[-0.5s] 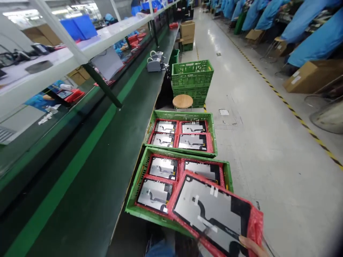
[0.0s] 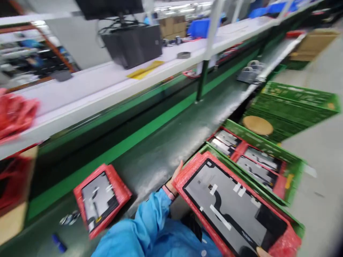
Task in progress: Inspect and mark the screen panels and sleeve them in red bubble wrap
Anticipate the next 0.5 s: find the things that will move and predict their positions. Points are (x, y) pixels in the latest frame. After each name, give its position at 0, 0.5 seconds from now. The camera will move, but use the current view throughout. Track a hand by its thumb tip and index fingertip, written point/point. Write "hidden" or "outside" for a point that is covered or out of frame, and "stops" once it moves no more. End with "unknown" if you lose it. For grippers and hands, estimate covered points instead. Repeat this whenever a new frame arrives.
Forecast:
stack of screen panels in red bubble wrap: (233, 211) (108, 208)
left hand: (188, 167)/(193, 171) (82, 196)/(90, 189)

